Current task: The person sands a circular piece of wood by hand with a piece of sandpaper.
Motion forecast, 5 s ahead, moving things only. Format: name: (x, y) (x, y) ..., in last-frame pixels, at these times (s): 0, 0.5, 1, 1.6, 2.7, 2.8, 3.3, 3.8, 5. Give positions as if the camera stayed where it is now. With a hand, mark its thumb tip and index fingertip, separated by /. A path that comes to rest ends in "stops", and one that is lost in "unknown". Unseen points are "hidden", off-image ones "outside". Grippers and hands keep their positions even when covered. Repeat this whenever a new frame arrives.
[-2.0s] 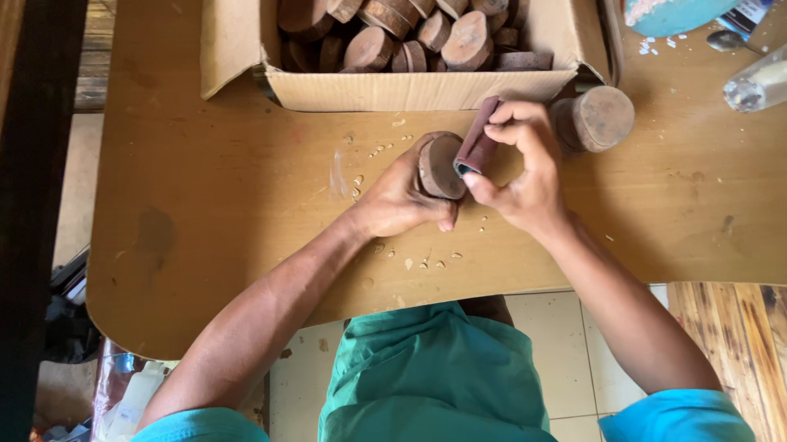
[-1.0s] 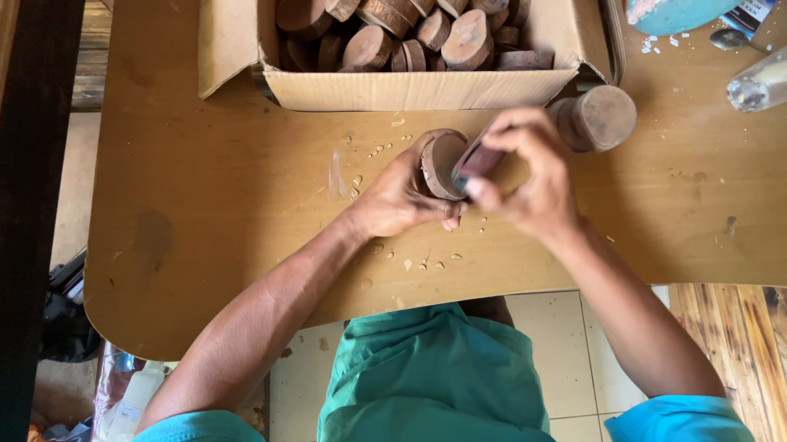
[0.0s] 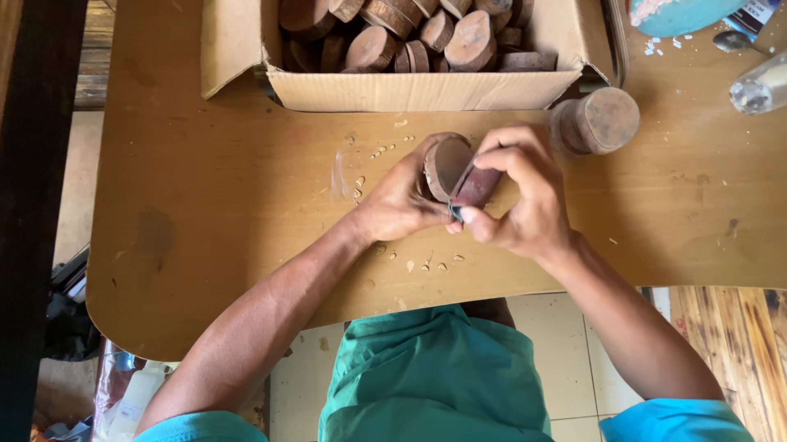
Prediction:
maroon sandpaper roll: (476, 185) (464, 199) (464, 197) (485, 157) (471, 169) (455, 201) (458, 197) (465, 198) (500, 150)
left hand: (461, 218)/(472, 146) (465, 216)/(465, 140) (456, 212)/(458, 139) (459, 215)/(468, 143) (453, 213)/(465, 144) (452, 218)/(462, 140) (457, 218)/(460, 138) (459, 217)/(464, 138) (444, 152)/(471, 125)
right hand: (459, 208)/(479, 169) (440, 232)/(462, 183) (445, 233)/(458, 185) (473, 171)/(485, 139) (456, 185)/(470, 151) (431, 235)/(451, 190) (437, 229)/(455, 186) (441, 232)/(459, 186) (501, 159)/(504, 131)

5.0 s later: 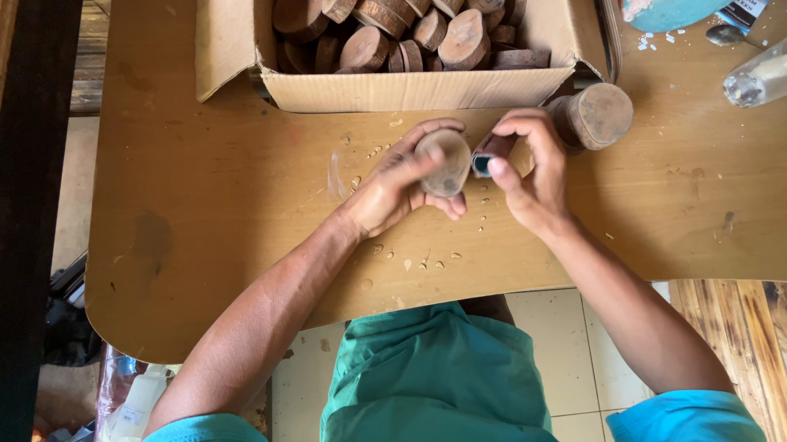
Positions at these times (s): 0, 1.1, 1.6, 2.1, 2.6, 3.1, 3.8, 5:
maroon sandpaper roll: (494, 150) (480, 156) (482, 164) (484, 172) (484, 171) (498, 171) (464, 144) (443, 191)
left hand: (438, 153)/(465, 126) (461, 189)/(432, 122) (459, 193)/(442, 115) (459, 200)/(445, 123) (469, 211)/(448, 132) (476, 202)/(445, 118) (455, 211)/(449, 149) (463, 209)/(456, 150)
right hand: (495, 159)/(498, 130) (479, 187)/(501, 132) (469, 234)/(501, 126) (468, 245)/(499, 125) (496, 223)/(503, 120) (548, 190)/(495, 124) (444, 180)/(463, 93) (418, 256)/(436, 138)

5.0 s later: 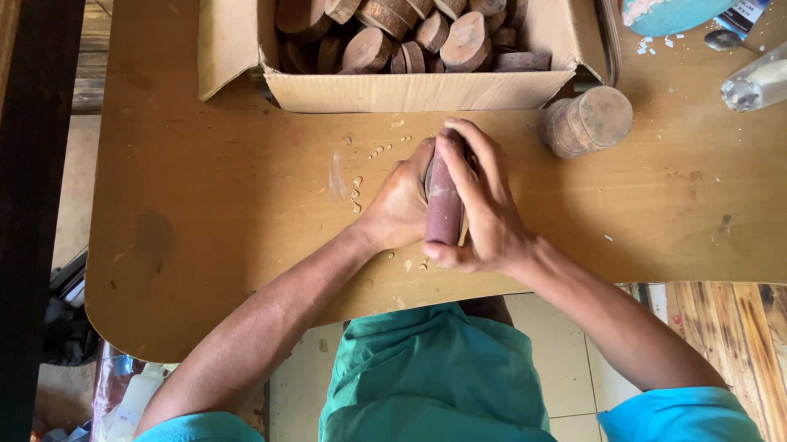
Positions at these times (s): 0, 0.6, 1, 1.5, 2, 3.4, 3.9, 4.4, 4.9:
maroon sandpaper roll: (445, 190) (461, 169) (444, 207) (451, 191) (456, 168) (449, 158) (446, 146) (457, 137) (464, 142)
left hand: (465, 209)/(458, 150) (469, 216)/(456, 152) (462, 211)/(456, 148) (460, 218)/(451, 156) (466, 218)/(452, 152) (460, 210)/(448, 146) (455, 207)/(445, 153) (455, 207)/(447, 144) (452, 205)/(445, 140)
right hand: (420, 255)/(440, 138) (440, 203)/(453, 136) (431, 252)/(430, 180) (443, 229)/(439, 165) (447, 197)/(448, 144) (434, 182)/(438, 135) (433, 166)/(440, 123) (443, 155)/(451, 121) (450, 160)/(458, 127)

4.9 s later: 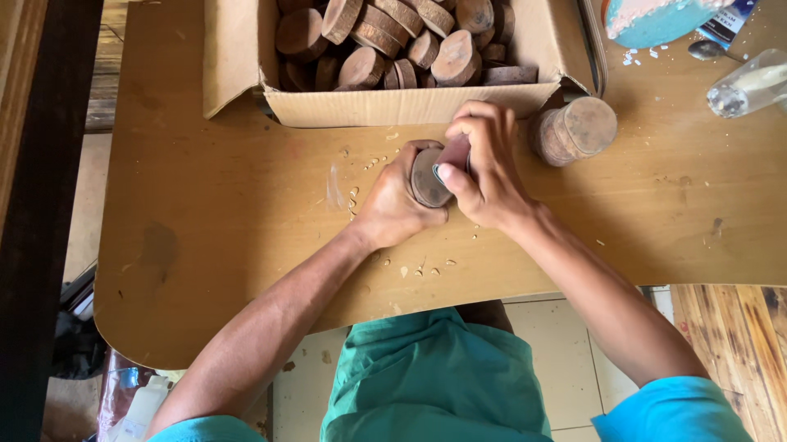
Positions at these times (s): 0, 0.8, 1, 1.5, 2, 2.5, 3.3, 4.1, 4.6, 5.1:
maroon sandpaper roll: (455, 152) (448, 170) (444, 173) (430, 183) (429, 188) (433, 210) (454, 149) (455, 156) (450, 153) (454, 161)
right hand: (441, 170)/(449, 138) (437, 192)/(442, 155) (431, 193)/(439, 161) (416, 202)/(423, 165) (416, 212)/(423, 175) (412, 241)/(424, 197) (435, 164)/(448, 140) (442, 170)/(451, 142) (438, 168)/(441, 137) (459, 169)/(444, 148)

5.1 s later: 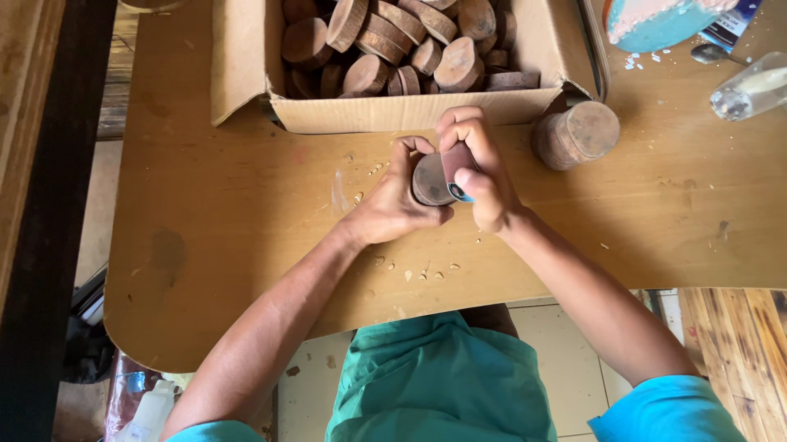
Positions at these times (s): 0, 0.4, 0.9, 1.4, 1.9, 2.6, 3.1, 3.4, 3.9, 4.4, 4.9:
round wooden disc: (434, 179) (441, 161) (432, 157) (417, 184) (421, 195) (412, 189) stops
maroon sandpaper roll: (459, 166) (480, 145) (457, 177) (424, 201) (441, 166) (420, 208) (410, 224) (435, 155) (439, 163) (440, 182) (439, 185)
left hand: (444, 217)/(429, 152) (448, 189)/(430, 131) (436, 159)/(442, 133) (408, 158)/(444, 171) (410, 162)/(440, 183) (409, 161)/(427, 177) (412, 169)/(427, 187) (412, 160)/(430, 192) (408, 159)/(441, 187) (408, 158)/(430, 180) (407, 157)/(424, 171)
right hand: (463, 174)/(448, 154) (497, 148)/(473, 132) (459, 183)/(452, 156) (401, 230)/(424, 185) (428, 188)/(443, 152) (407, 230)/(415, 191) (393, 261)/(402, 229) (412, 195)/(433, 149) (414, 188)/(435, 152) (417, 213)/(437, 178) (411, 214)/(436, 175)

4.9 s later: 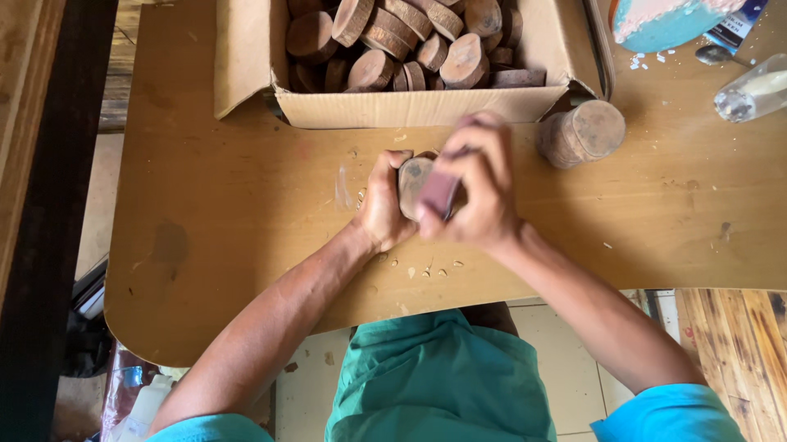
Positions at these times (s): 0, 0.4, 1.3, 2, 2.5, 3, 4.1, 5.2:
maroon sandpaper roll: (445, 180) (447, 140) (443, 161) (437, 174) (444, 170) (436, 160) (482, 166) (454, 163)
left hand: (412, 152)/(428, 166) (413, 154)/(428, 188) (417, 155)/(444, 173) (421, 146)/(439, 166) (416, 150)/(433, 166) (426, 155)/(435, 164) (421, 155)/(446, 174) (417, 157)/(441, 174)
right hand: (417, 209)/(442, 170) (423, 165)/(446, 127) (411, 189)/(435, 148) (411, 238)/(414, 158) (417, 226)/(466, 162) (405, 200)/(429, 133) (448, 196)/(470, 156) (422, 180)/(441, 162)

